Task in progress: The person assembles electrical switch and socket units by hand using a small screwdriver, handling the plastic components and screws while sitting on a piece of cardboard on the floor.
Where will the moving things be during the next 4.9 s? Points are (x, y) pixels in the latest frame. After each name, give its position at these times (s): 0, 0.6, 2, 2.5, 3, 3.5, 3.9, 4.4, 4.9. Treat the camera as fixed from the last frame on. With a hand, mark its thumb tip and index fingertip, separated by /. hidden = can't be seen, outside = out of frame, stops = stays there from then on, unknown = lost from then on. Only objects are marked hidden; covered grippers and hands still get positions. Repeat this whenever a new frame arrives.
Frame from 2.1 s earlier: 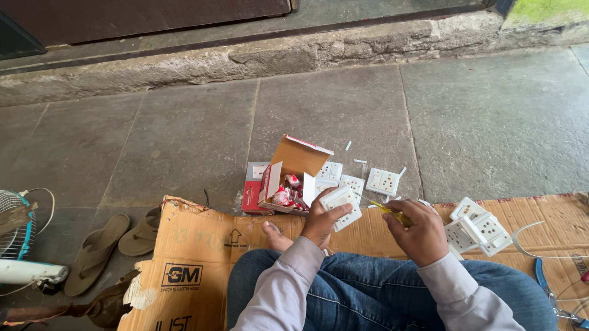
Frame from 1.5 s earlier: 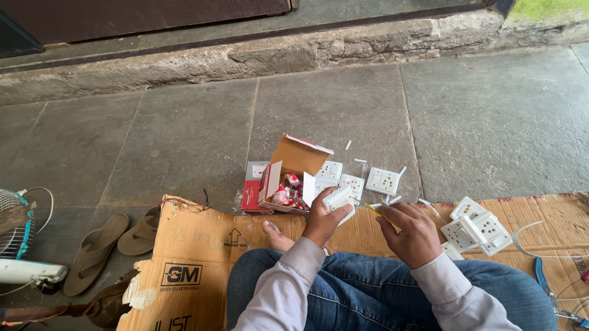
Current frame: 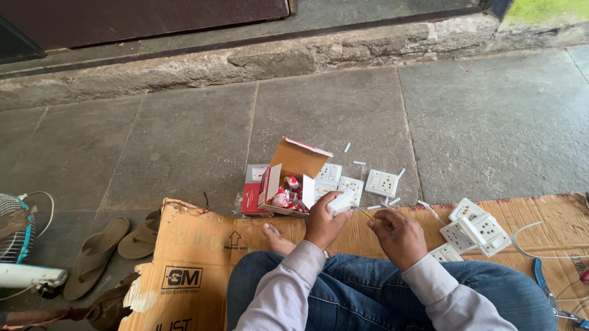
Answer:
yellow-handled screwdriver: (374, 219) (383, 221) (370, 221) (371, 222) (368, 224) (366, 226) (381, 204) stops
white switch and socket unit: (341, 203) (345, 216) (344, 214) (343, 214) (343, 214) (345, 209) (348, 204) (352, 203) (331, 195)
left hand: (350, 212)/(343, 196) (347, 214)/(344, 200) (347, 216)/(342, 207) (347, 216)/(342, 207) (346, 213)/(344, 208) (346, 213)/(343, 204) (334, 201)/(334, 195) (359, 217)/(353, 192) (343, 205)/(336, 187)
right hand: (370, 223)/(378, 218) (384, 217)/(383, 220) (370, 222)/(375, 215) (367, 227)/(376, 218) (369, 226)/(374, 222) (370, 225)/(365, 233) (378, 207)/(377, 213) (369, 210)/(373, 209) (379, 215)/(384, 208)

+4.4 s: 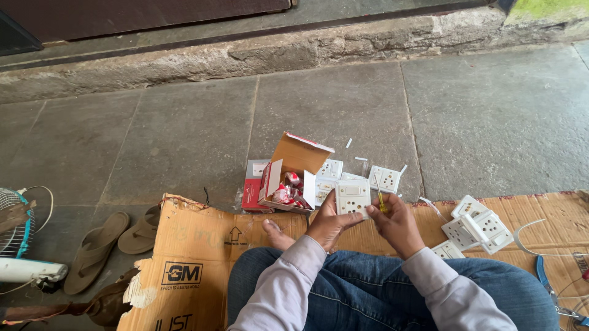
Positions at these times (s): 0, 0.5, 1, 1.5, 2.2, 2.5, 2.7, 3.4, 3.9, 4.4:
yellow-handled screwdriver: (381, 200) (381, 205) (374, 213) (370, 210) (369, 213) (372, 216) (368, 218) (378, 210) (373, 216) (368, 218)
white switch and socket unit: (353, 200) (332, 192) (332, 191) (334, 192) (338, 192) (339, 193) (341, 194) (346, 191) stops
left hand: (360, 215)/(354, 189) (344, 202)/(337, 183) (343, 201)/(333, 183) (344, 202)/(336, 187) (344, 204)/(336, 191) (344, 205)/(337, 191) (345, 205)/(339, 193) (346, 203)/(339, 187) (348, 206)/(338, 194) (348, 207)/(342, 201)
right hand: (371, 207)/(374, 206) (381, 212)/(386, 205) (373, 220)/(375, 211) (373, 219)/(370, 210) (369, 217)/(376, 215) (367, 219)/(376, 213) (369, 216)/(370, 219) (377, 218)/(380, 207) (372, 221)/(373, 210) (371, 222)/(368, 213)

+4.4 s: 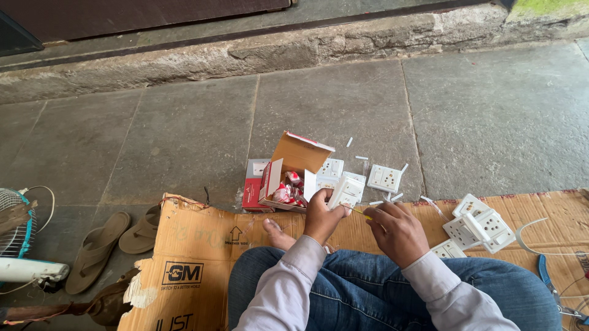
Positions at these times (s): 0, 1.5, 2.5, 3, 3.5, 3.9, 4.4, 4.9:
yellow-handled screwdriver: (367, 217) (363, 224) (364, 225) (365, 224) (363, 225) (365, 228) (369, 235) (378, 226)
right hand: (370, 222)/(367, 212) (361, 223)/(367, 222) (358, 227)/(366, 221) (358, 226)/(365, 220) (357, 226)/(362, 222) (358, 226)/(362, 221) (367, 224)/(357, 234) (373, 214)/(370, 222)

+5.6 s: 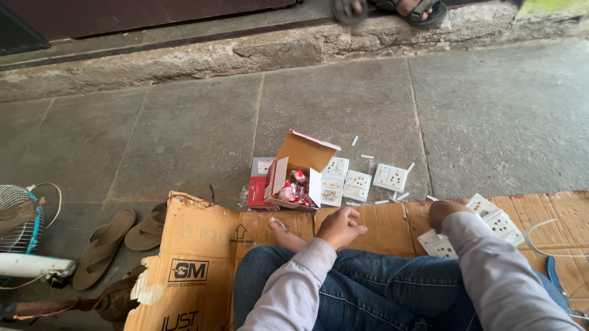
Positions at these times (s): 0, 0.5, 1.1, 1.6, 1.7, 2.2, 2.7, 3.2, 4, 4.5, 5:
yellow-handled screwdriver: (391, 199) (394, 185) (384, 214) (390, 207) (390, 207) (386, 207) (383, 210) (384, 215) (381, 212) (381, 219) (383, 210)
white switch and socket unit: (390, 177) (385, 175) (345, 201) (346, 201) (346, 201) (346, 197) (351, 193) (351, 194) (351, 195) (352, 198) (353, 204)
left hand: (365, 230)/(355, 216) (363, 229)/(354, 219) (346, 193)/(350, 185) (357, 200)/(356, 185) (357, 201)/(356, 185) (359, 201)/(357, 188) (360, 202)/(352, 188) (360, 203)/(352, 189) (361, 204)/(350, 188) (361, 208)/(351, 190) (350, 194)/(351, 191)
right hand: (438, 226)/(437, 221) (387, 193)/(395, 164) (370, 219)/(377, 200) (392, 213)/(394, 203) (390, 214)/(391, 205) (388, 213)/(388, 204) (384, 212)/(387, 208) (377, 219)/(390, 209) (381, 213)/(388, 213) (384, 216)/(376, 225) (381, 215)/(386, 205)

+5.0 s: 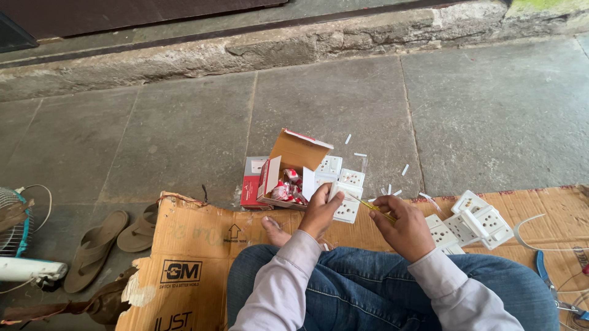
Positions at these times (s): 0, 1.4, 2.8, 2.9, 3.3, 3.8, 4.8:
yellow-handled screwdriver: (375, 208) (372, 208) (370, 220) (368, 214) (365, 218) (365, 220) (386, 196)
left hand: (342, 193)/(344, 190) (345, 202)/(342, 193) (346, 207)/(340, 198) (345, 206)/(340, 197) (344, 205)/(339, 197) (345, 207)/(340, 198) (353, 204)/(352, 188)
right hand: (373, 213)/(377, 203) (369, 211)/(373, 203) (361, 221)/(373, 214) (364, 217)/(372, 216) (362, 219)/(366, 217) (366, 217)/(359, 222) (379, 204)/(382, 186)

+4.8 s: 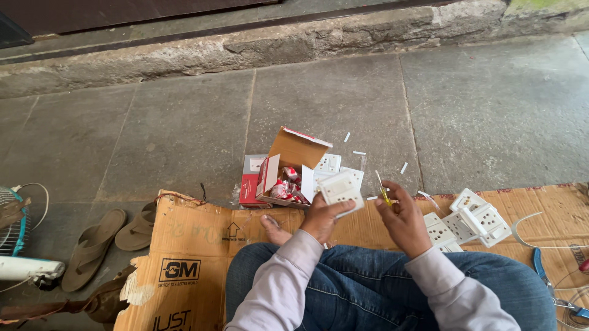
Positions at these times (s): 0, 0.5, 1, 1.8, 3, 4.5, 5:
yellow-handled screwdriver: (385, 195) (382, 208) (374, 204) (375, 213) (368, 217) stops
right hand: (377, 203)/(381, 184) (382, 213)/(383, 203) (379, 214)/(376, 206) (371, 217)/(376, 207) (368, 213)/(367, 219) (364, 221)/(367, 217) (363, 221)/(364, 218)

